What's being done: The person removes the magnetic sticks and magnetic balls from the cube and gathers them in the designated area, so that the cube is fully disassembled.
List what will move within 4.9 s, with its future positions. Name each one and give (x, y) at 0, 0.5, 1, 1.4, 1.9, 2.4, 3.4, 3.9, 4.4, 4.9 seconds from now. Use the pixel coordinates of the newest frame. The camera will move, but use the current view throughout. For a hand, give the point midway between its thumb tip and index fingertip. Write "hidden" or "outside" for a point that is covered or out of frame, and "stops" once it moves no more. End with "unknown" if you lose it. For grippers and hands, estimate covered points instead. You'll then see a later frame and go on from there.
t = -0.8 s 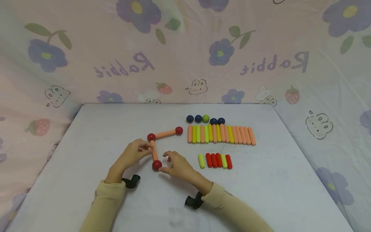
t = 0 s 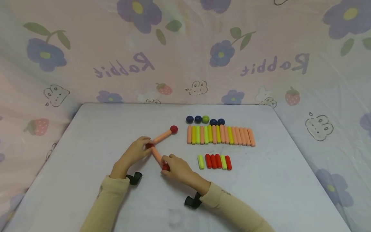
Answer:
red magnetic ball: (166, 168) (176, 165) (177, 162) (178, 160) (180, 139) (181, 119) stops
long peach magnetic stick: (158, 156) (163, 163) (164, 164) (162, 163) (162, 163) (162, 163) (162, 163) (162, 163) (158, 163) (158, 164)
red magnetic ball: (150, 145) (147, 159) (149, 163) (147, 163) stops
long peach magnetic stick: (162, 137) (152, 145) (149, 148) stops
red magnetic ball: (174, 130) (156, 133) (150, 136) (151, 136) (151, 135) (151, 135) (150, 135) stops
left hand: (154, 147) (152, 163) (155, 167) (154, 167) (153, 167) (153, 167) (154, 166) (151, 166) stops
right hand: (164, 172) (174, 167) (177, 166) (177, 164) (178, 140) (181, 119) (183, 116) (161, 146) (154, 165) (152, 164)

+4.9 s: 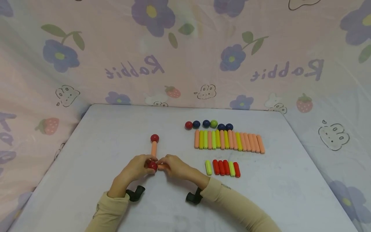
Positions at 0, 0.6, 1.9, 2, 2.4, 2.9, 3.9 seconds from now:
long peach magnetic stick: (166, 168) (182, 153) (192, 140) stops
red magnetic ball: (152, 166) (152, 167) (160, 167) (164, 168) (169, 163) (175, 165) (178, 163)
long peach magnetic stick: (154, 151) (154, 151) (157, 152) (158, 153) (160, 152) (162, 160) (164, 165)
red magnetic ball: (155, 138) (155, 138) (154, 140) (154, 140) (154, 142) (148, 152) (148, 163)
left hand: (156, 168) (157, 169) (164, 169) (165, 169) (166, 168) (156, 159) (156, 166)
right hand: (159, 168) (180, 145) (187, 133) (181, 140) (167, 167) (173, 170) (177, 167)

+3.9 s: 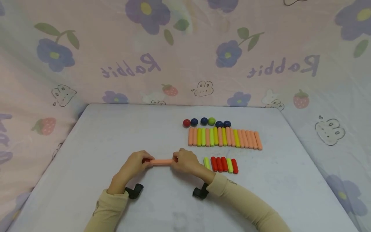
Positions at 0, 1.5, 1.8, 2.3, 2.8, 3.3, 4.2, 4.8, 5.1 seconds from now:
red magnetic ball: (176, 160) (178, 122) stops
long peach magnetic stick: (162, 162) (162, 164) (163, 162) (162, 163) (162, 163) (161, 163) (176, 151) (183, 139) (186, 137)
right hand: (175, 165) (180, 121) (176, 122) (159, 160) (157, 163) (158, 163) (173, 142) (184, 130) (187, 127)

